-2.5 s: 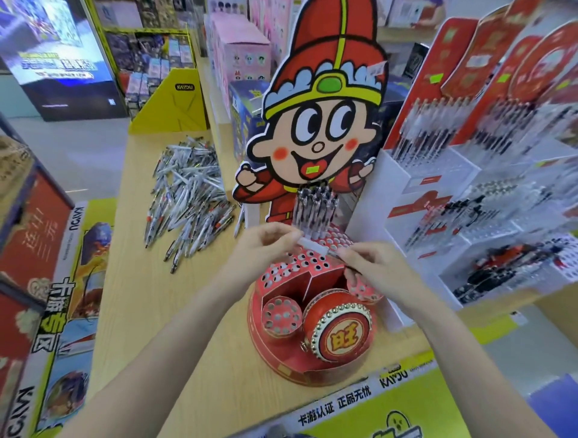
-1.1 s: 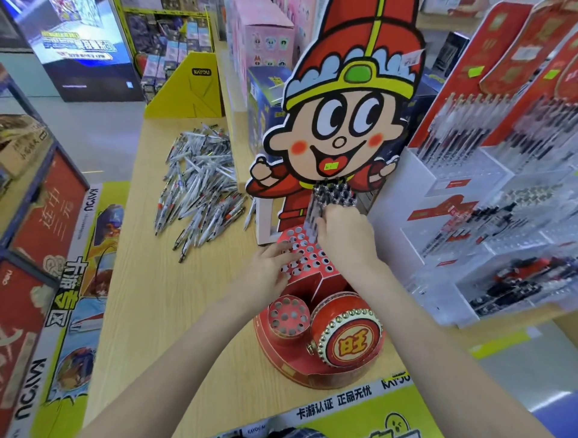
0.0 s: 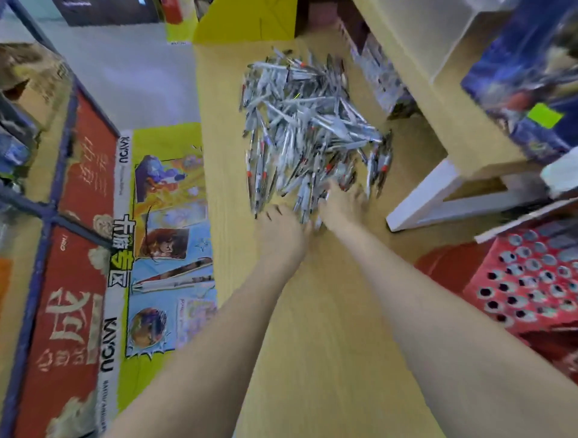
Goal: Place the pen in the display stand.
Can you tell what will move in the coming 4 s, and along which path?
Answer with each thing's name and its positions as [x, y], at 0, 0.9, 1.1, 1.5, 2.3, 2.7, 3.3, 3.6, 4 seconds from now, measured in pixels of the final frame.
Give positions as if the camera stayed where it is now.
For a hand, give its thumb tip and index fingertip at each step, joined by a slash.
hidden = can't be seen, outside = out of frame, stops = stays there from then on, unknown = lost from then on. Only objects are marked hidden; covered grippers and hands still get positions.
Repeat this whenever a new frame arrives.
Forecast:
bunch of white and clear pens: hidden [261, 289] [247, 292] [244, 303] outside outside outside outside outside
small bunch of clear pens: hidden [326, 262] [311, 278] [266, 295] outside outside hidden outside outside
left hand: [306, 216]/[282, 208] [281, 284]/[273, 283] [255, 280]/[258, 289] [244, 309]/[239, 312] outside outside outside outside outside
right hand: [323, 198]/[326, 186] [325, 268]/[333, 279] [304, 301]/[312, 301] [257, 308]/[270, 312] outside outside unknown

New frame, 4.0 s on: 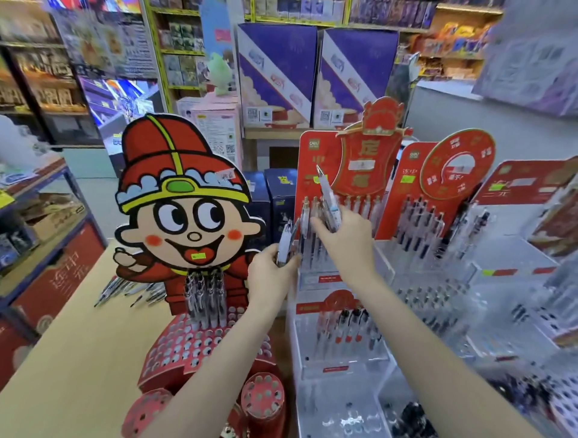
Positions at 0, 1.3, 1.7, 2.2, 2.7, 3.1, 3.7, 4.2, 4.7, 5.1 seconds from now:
bunch of white and clear pens: [284, 246] [237, 271] [137, 324] [164, 331] [166, 331] [128, 326] [108, 323] [154, 325] [377, 261] [496, 212]
small bunch of clear pens: [329, 202] [304, 275] [235, 279] [214, 300] [217, 301] [205, 341] hidden hidden hidden hidden
clear pen with black ink: hidden hidden hidden hidden hidden hidden [176, 309] [218, 315] [514, 283] [519, 220]
white pen: hidden hidden hidden hidden hidden hidden [212, 358] [252, 350] outside [556, 201]
left hand: [297, 250]/[297, 251] [262, 272]/[261, 273] [161, 328]/[155, 338] [180, 336]/[173, 339] [180, 333]/[171, 337] [151, 318]/[153, 317] [146, 320]/[141, 313] [182, 338]/[177, 334] [390, 276]/[393, 284] [511, 226]/[513, 227]
right hand: [314, 212]/[323, 223] [288, 285]/[294, 295] [234, 290]/[234, 300] [217, 306]/[225, 317] [218, 310]/[228, 318] [187, 334]/[179, 353] [195, 309]/[192, 324] [244, 300]/[234, 314] [567, 274]/[550, 290] [549, 195]/[541, 199]

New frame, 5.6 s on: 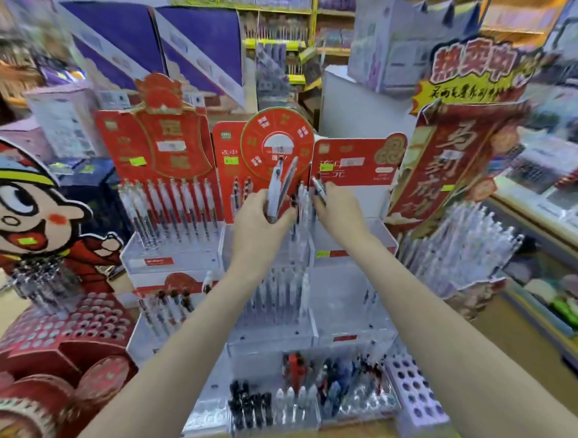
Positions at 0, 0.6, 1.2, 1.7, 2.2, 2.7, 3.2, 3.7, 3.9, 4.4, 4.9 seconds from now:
bunch of white and clear pens: [278, 192] [291, 264] [404, 325] [421, 328] [438, 363] [402, 329] [386, 313] [262, 254] [115, 223] [120, 232] [116, 237]
white pen: [320, 190] [402, 299] [517, 337] [458, 335] hidden hidden hidden hidden hidden hidden hidden
clear pen with gold top: hidden hidden hidden hidden [462, 338] [456, 323] [424, 321] [296, 305] [216, 230] [165, 203] [161, 220]
left hand: [292, 204]/[284, 205] [306, 265]/[311, 271] [410, 331]/[405, 336] [431, 337]/[435, 339] [462, 358]/[472, 365] [423, 326]/[430, 321] [409, 307]/[414, 300] [292, 251]/[288, 252] [143, 214]/[152, 215] [132, 238]/[131, 236] [131, 239]/[128, 236]
right hand: [317, 191]/[324, 195] [401, 263]/[378, 273] [514, 334]/[516, 348] [457, 329]/[457, 328] [475, 327]/[471, 329] [494, 325]/[486, 323] [454, 341]/[442, 337] [290, 291]/[297, 290] [216, 225]/[223, 229] [160, 199]/[169, 203] [156, 213]/[166, 228]

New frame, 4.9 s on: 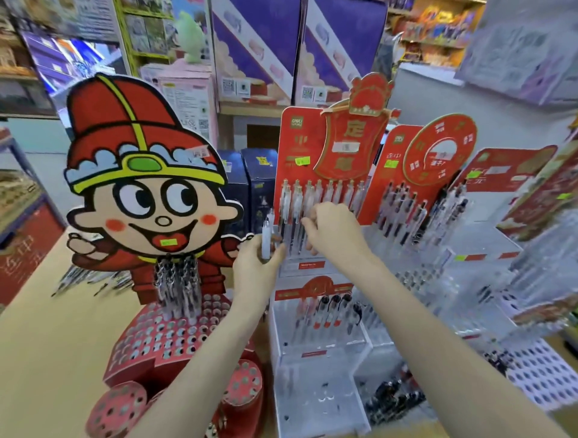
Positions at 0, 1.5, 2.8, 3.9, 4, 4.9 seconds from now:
clear pen with black top: hidden [317, 283] [183, 300] hidden hidden hidden
clear pen with white grip: hidden [249, 239] [139, 310] [138, 308] [118, 318] [164, 298]
left hand: [283, 241]/[281, 239] [279, 243]/[279, 245] [148, 329]/[140, 310] [83, 325]/[102, 318] [68, 315]/[93, 306] [143, 352]/[152, 314]
right hand: [303, 214]/[311, 229] [338, 302]/[332, 286] [176, 303]/[186, 312] [169, 301]/[160, 303] [158, 330]/[150, 327] [162, 301]/[162, 306]

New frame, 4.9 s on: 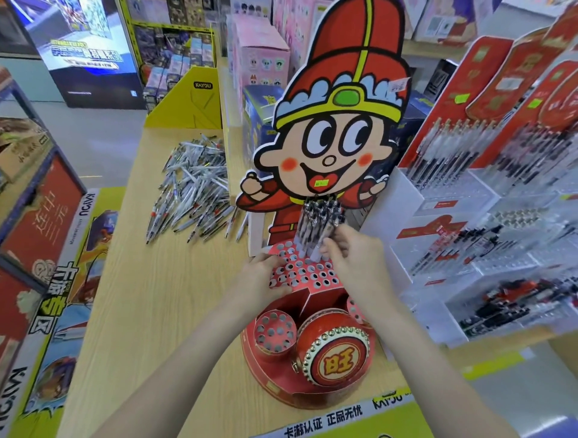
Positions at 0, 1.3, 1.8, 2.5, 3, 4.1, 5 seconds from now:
bunch of pens with orange bands: hidden hidden hidden hidden [152, 242] [125, 292] [231, 319]
bunch of clear black-ink pens: hidden hidden hidden hidden [197, 249] [201, 320] [424, 360]
left hand: [293, 284]/[285, 253] [309, 259]/[304, 258] [197, 278]/[205, 269] [170, 214]/[156, 204] [151, 253]/[145, 252] [142, 291]/[140, 293] [264, 303]/[262, 314]
right hand: [326, 237]/[325, 241] [327, 251]/[331, 255] [229, 264]/[231, 254] [186, 204]/[208, 214] [194, 236]/[197, 241] [199, 333]/[205, 338] [433, 293]/[399, 345]

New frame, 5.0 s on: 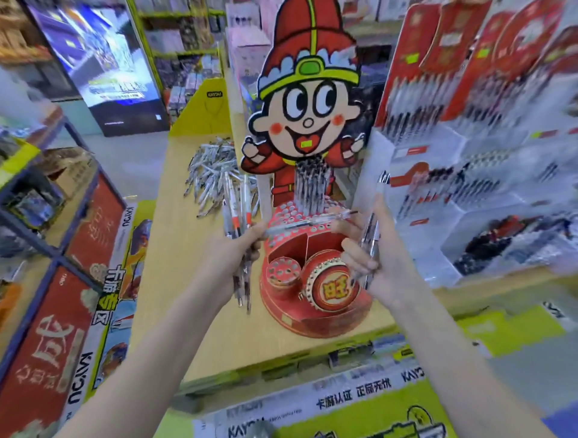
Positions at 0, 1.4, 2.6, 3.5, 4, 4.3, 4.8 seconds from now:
bunch of pens with orange bands: [239, 235] [348, 151] [560, 61] [571, 80] [541, 113] [555, 108] [554, 89]
bunch of clear black-ink pens: [371, 237] [480, 135] [554, 61] outside outside outside hidden
clear pen with black ink: [305, 222] [437, 132] [559, 84] outside hidden hidden hidden
left hand: [262, 223]/[261, 231] [361, 165]/[361, 164] [562, 72]/[572, 72] outside [571, 118]/[549, 123] outside/[569, 127] [564, 102]/[560, 109]
right hand: [376, 192]/[349, 225] [445, 124]/[453, 135] [554, 67]/[553, 70] outside outside outside [574, 58]/[576, 68]

